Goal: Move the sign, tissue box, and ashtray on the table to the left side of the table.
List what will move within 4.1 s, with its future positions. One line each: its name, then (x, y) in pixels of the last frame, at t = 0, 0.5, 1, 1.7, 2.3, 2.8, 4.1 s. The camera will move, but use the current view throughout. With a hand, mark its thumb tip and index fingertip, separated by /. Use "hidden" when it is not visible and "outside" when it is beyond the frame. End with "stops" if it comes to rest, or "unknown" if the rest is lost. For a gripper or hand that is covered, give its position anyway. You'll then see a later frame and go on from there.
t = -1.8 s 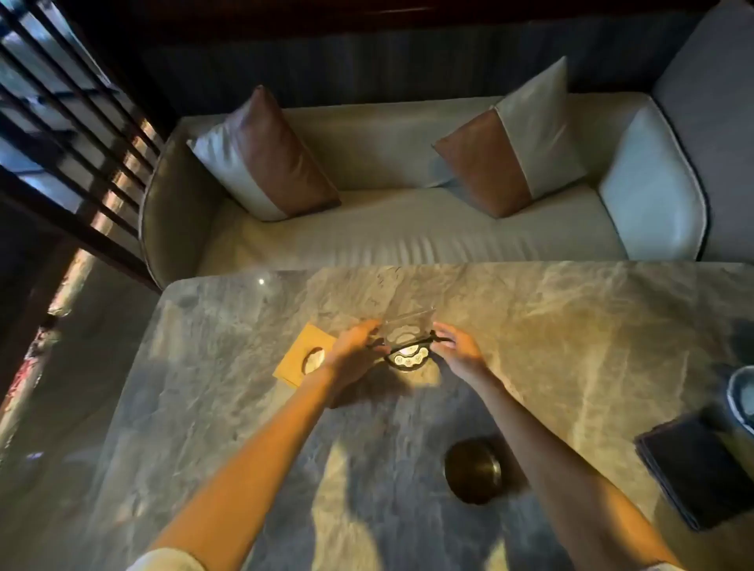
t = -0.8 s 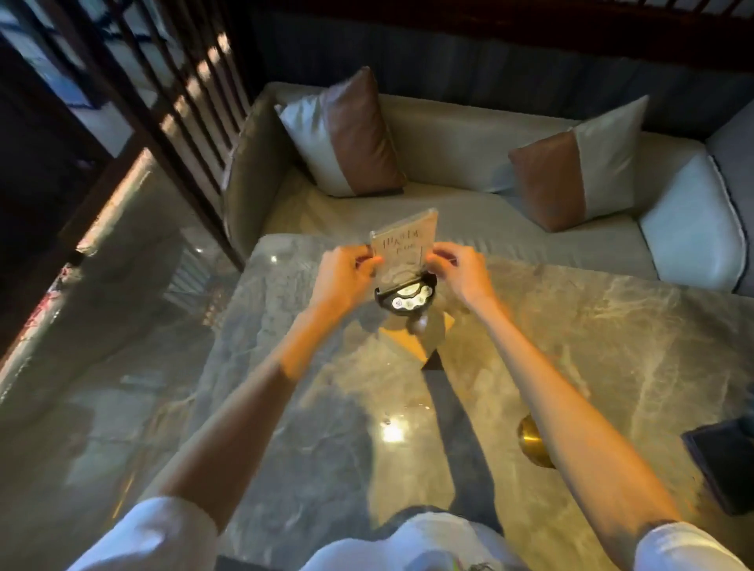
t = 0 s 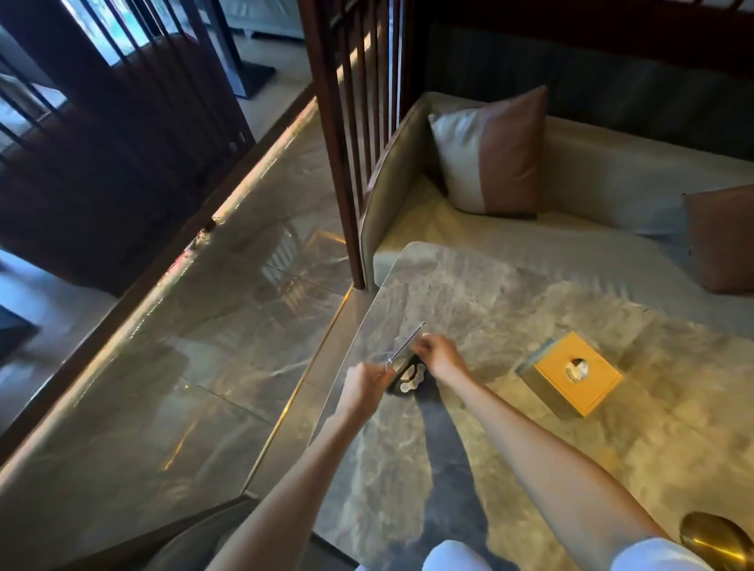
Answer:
tan square tissue box: (571, 374) (571, 374) (571, 374) (557, 379) (396, 455) (364, 446) (343, 445)
left hand: (394, 368)/(374, 388) (391, 403)/(390, 406) (540, 375)/(524, 372) (562, 407)/(548, 369) (391, 496)/(366, 452) (362, 481)/(321, 455) (724, 546)/(694, 525)
right hand: (419, 350)/(421, 359) (435, 356)/(427, 344) (615, 376)/(614, 368) (594, 400)/(595, 391) (435, 467)/(433, 460) (400, 443)/(393, 433) outside

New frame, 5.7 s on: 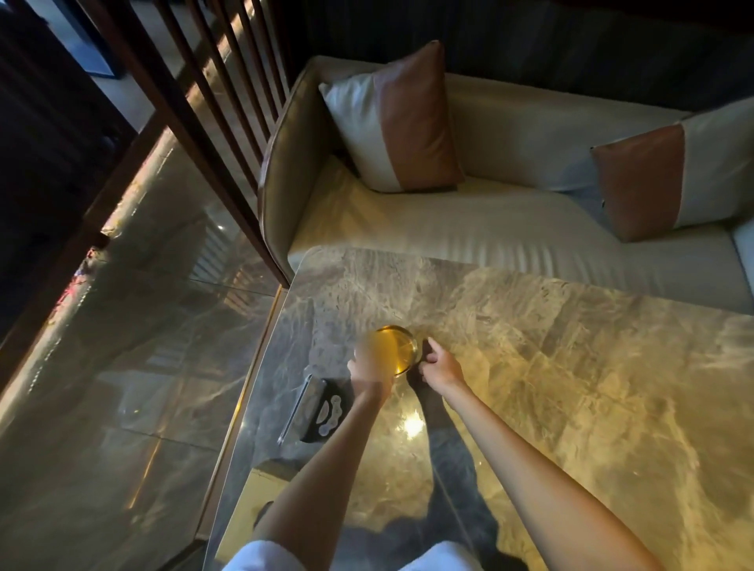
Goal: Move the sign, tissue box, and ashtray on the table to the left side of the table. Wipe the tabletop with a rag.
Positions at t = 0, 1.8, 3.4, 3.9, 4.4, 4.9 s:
dark gray folded rag: hidden outside (622, 466) (603, 426) (511, 461) (492, 493)
left hand: (378, 362)/(368, 345) outside outside/(577, 548) (437, 540)/(412, 499) (433, 538)/(406, 501) (428, 541)/(407, 504)
right hand: (424, 366)/(427, 339) outside (670, 475)/(640, 465) (591, 439)/(600, 416) (481, 484)/(491, 442) (476, 521)/(472, 473)

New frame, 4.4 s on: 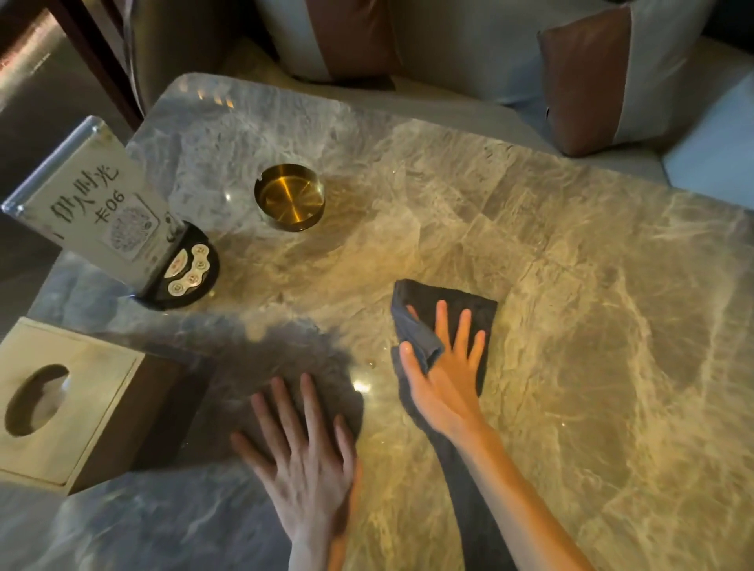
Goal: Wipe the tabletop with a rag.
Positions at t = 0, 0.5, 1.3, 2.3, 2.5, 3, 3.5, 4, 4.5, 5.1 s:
dark gray folded rag: (444, 336) (413, 372) (387, 311) (445, 406) (498, 272) (411, 294) (419, 419) (475, 391) (398, 392) (441, 546)
left hand: (338, 429)/(303, 385) (327, 428)/(302, 385) (325, 430)/(290, 386) (321, 427)/(280, 384) (328, 424)/(288, 385) (328, 423)/(286, 385) (325, 424)/(282, 383) (328, 427)/(286, 384) (408, 479)/(405, 415) outside/(395, 570)
right hand: (403, 344)/(419, 303) (392, 384)/(393, 337) (350, 322)/(350, 281) (423, 446)/(397, 407) (461, 260)/(473, 229) (386, 308)/(385, 271) (399, 465)/(369, 427) (452, 426)/(430, 386) (375, 443)/(359, 395) outside

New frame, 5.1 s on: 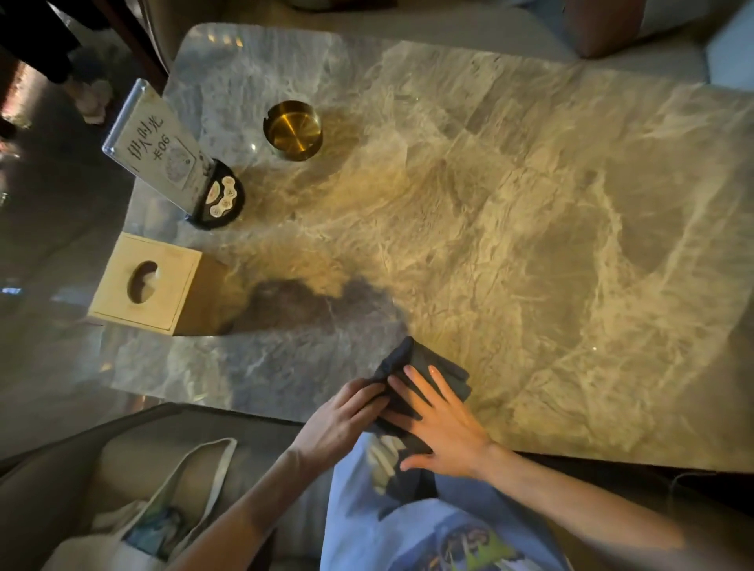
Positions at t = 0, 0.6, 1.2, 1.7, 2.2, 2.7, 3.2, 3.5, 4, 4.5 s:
dark gray folded rag: (419, 383) (499, 504) outside outside outside outside outside outside outside outside
left hand: (370, 411)/(385, 394) (417, 473)/(428, 469) outside/(748, 216) outside outside (744, 197)/outside outside (749, 225)/outside outside outside
right hand: (404, 458)/(383, 404) (502, 483)/(439, 473) outside/(741, 241) outside outside outside outside outside outside outside

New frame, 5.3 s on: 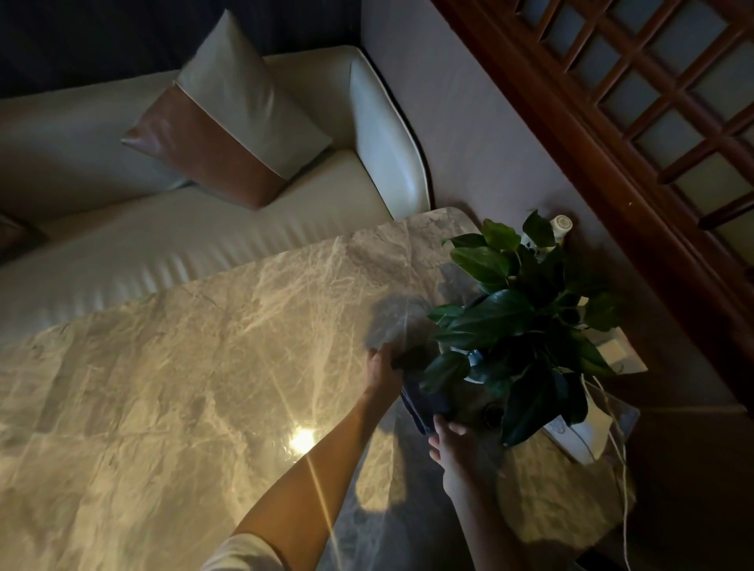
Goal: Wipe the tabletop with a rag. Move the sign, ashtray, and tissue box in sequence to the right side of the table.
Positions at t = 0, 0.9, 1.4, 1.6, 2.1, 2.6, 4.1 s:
acrylic table sign with black base: hidden outside outside outside outside outside (401, 246)
left hand: (397, 367)/(399, 353) outside outside outside outside outside (375, 291)/(380, 279)
right hand: (437, 421)/(442, 427) outside outside outside outside outside (442, 229)/(434, 232)

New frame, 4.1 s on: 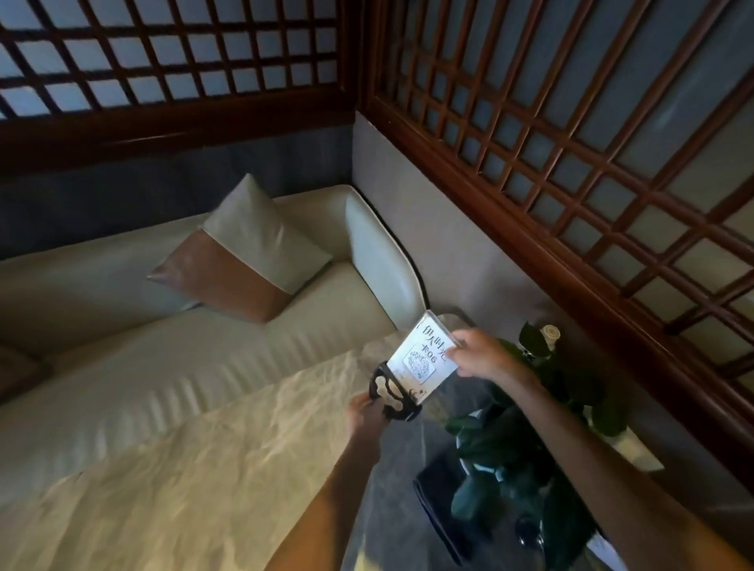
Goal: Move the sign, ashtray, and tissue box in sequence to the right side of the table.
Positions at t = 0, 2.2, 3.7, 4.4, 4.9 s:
acrylic table sign with black base: (415, 367) (460, 344) stops
left hand: (395, 411)/(399, 401) (386, 368)/(389, 370) outside outside outside
right hand: (451, 352)/(443, 354) (463, 301)/(477, 288) outside outside outside

